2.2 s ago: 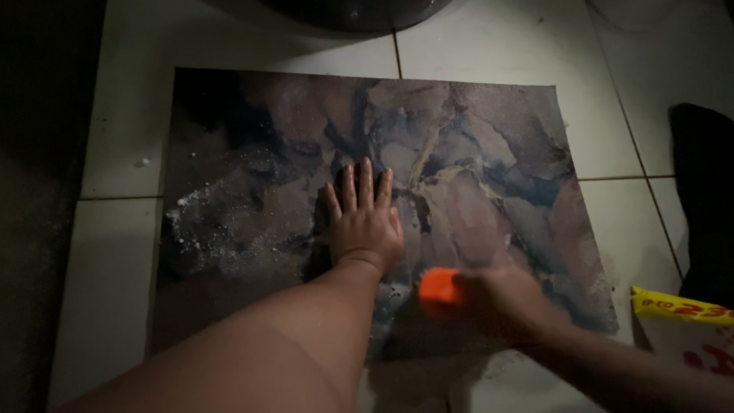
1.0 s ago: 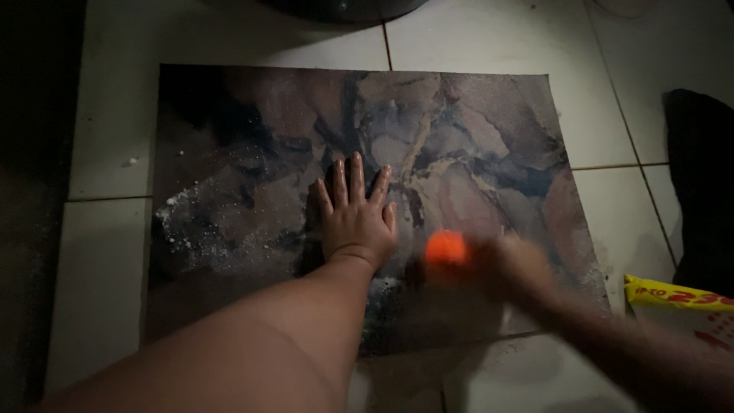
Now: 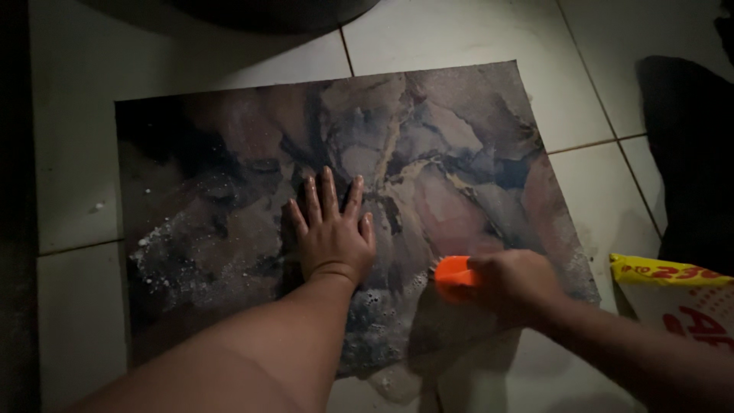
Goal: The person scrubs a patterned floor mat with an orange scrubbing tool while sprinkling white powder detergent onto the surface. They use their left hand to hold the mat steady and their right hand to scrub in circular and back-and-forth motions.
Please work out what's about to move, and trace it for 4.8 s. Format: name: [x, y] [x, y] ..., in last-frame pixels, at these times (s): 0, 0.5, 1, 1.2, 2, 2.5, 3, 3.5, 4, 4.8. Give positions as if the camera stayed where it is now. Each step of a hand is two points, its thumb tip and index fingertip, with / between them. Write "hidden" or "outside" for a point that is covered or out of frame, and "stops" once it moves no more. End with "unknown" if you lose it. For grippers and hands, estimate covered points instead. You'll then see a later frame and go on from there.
orange scrubbing brush: [459, 279] [450, 101] [470, 272] [455, 216] [406, 252] [406, 93] [422, 233] [430, 180] [400, 111] [416, 82]
right hand: [454, 288]/[475, 276] [444, 104]/[472, 119] [468, 283]/[487, 277] [449, 224]/[465, 220] [409, 270]/[426, 256] [402, 113]/[427, 114] [419, 249]/[440, 235] [426, 191]/[446, 180] [393, 125]/[421, 124] [410, 92]/[433, 101]

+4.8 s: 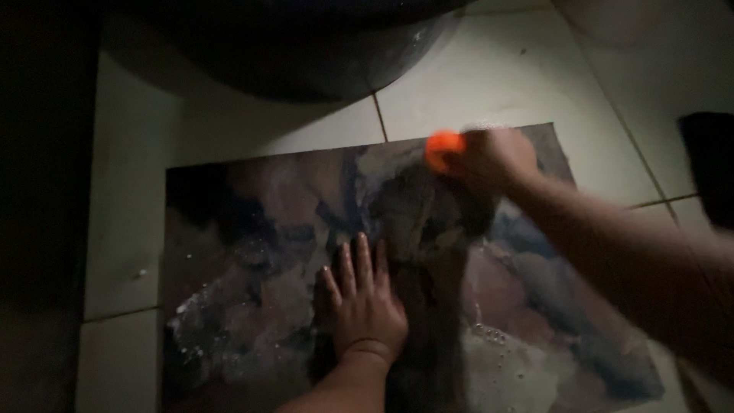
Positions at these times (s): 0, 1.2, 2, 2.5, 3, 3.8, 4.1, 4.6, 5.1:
orange scrubbing brush: [446, 151] [387, 157] [475, 228] [476, 186] [521, 341] [504, 302] [517, 334] [510, 339] [531, 150]
left hand: [388, 288]/[377, 239] [397, 284]/[364, 245] [417, 297]/[390, 241] [419, 292]/[387, 242] [420, 292]/[390, 239] [419, 287]/[389, 236] [421, 288]/[391, 242] [467, 258]/[439, 211] [464, 255]/[436, 207]
right hand: [440, 162]/[463, 169] [375, 163]/[417, 174] [476, 237]/[491, 236] [473, 197]/[505, 191] [524, 349]/[540, 335] [505, 316]/[514, 306] [516, 349]/[540, 342] [517, 355]/[532, 340] [524, 156]/[543, 161]

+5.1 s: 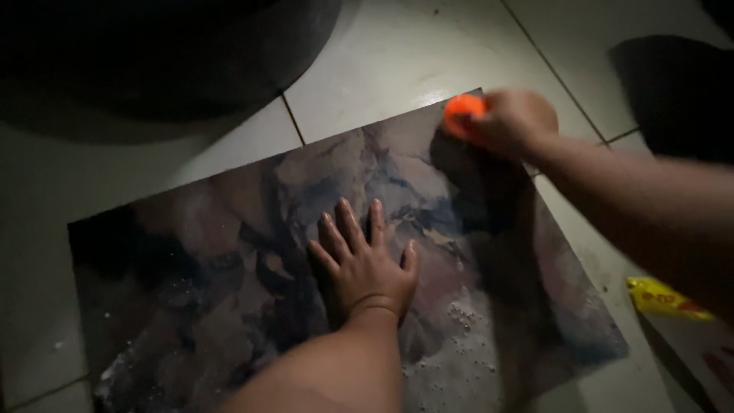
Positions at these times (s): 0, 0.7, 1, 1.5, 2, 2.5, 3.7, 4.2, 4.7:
orange scrubbing brush: [467, 116] [506, 297] [467, 127] [488, 234] [473, 129] [518, 235] [559, 270] [501, 149] [561, 231]
right hand: [460, 124]/[481, 126] [514, 304]/[524, 291] [471, 149]/[487, 145] [494, 246]/[509, 235] [473, 139]/[493, 145] [522, 247]/[532, 237] [550, 251]/[575, 271] [498, 150]/[520, 161] [548, 211]/[571, 234]

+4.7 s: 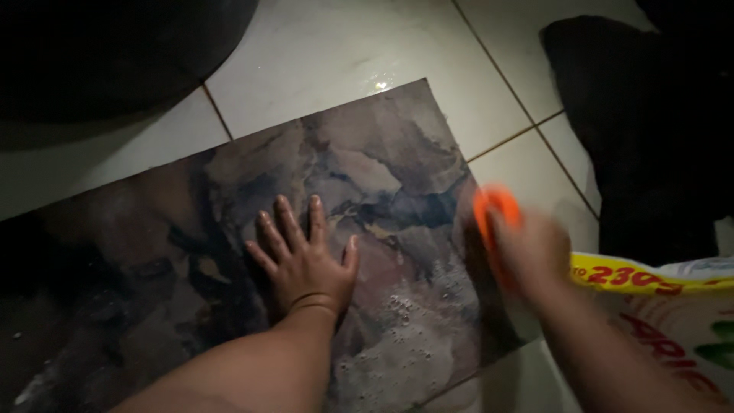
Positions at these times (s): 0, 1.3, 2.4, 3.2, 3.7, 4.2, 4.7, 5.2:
orange scrubbing brush: [497, 220] [411, 108] [400, 153] [396, 98] [483, 278] [382, 112] [458, 292] [355, 110]
right hand: [484, 202]/[507, 223] [415, 111]/[429, 129] [404, 160]/[419, 163] [397, 96]/[414, 111] [478, 271]/[499, 279] [377, 124]/[404, 125] [456, 305]/[480, 293] [343, 118]/[380, 122]

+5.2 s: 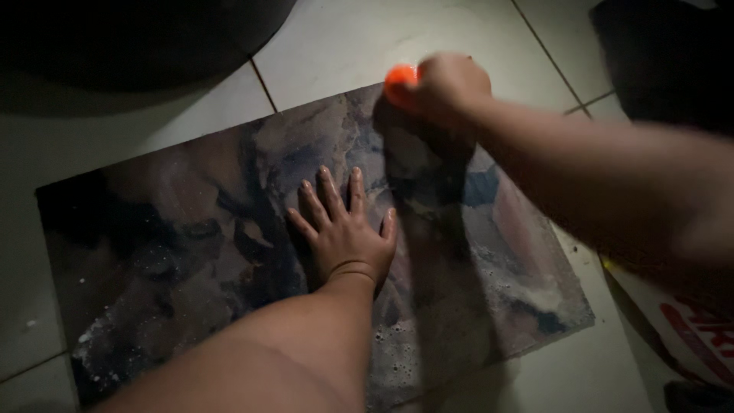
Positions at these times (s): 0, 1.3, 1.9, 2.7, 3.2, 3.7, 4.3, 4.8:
orange scrubbing brush: [404, 86] [453, 261] [414, 82] [414, 88] [428, 234] [405, 79] [462, 284] [450, 82]
left hand: [388, 212]/[353, 164] [367, 207]/[337, 166] [372, 208]/[346, 162] [370, 206]/[343, 163] stops
right hand: [392, 93]/[427, 100] [454, 274]/[460, 256] [405, 87]/[436, 94] [408, 106]/[442, 96] [429, 249]/[447, 233] [393, 94]/[430, 93] [473, 287]/[476, 275] [442, 87]/[465, 92]

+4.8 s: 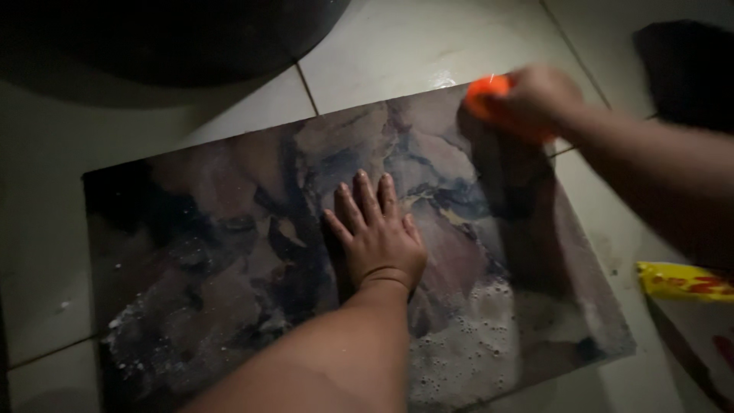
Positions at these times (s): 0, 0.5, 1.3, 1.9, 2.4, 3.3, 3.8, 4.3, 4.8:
orange scrubbing brush: [492, 100] [549, 293] [535, 283] [484, 190] [486, 184] [311, 125] [490, 68] [324, 112] [496, 77]
left hand: [406, 218]/[382, 174] [404, 222]/[381, 176] [401, 219]/[376, 174] [405, 215]/[390, 171] [365, 200]/[341, 155] [360, 197]/[311, 151] [356, 191]/[306, 148] stops
right hand: [483, 105]/[506, 111] [551, 296]/[566, 295] [537, 295]/[548, 290] [479, 189]/[502, 195] [479, 178]/[507, 196] [309, 157]/[296, 96] [475, 93]/[499, 32] [325, 132]/[320, 83] [476, 103]/[509, 46]

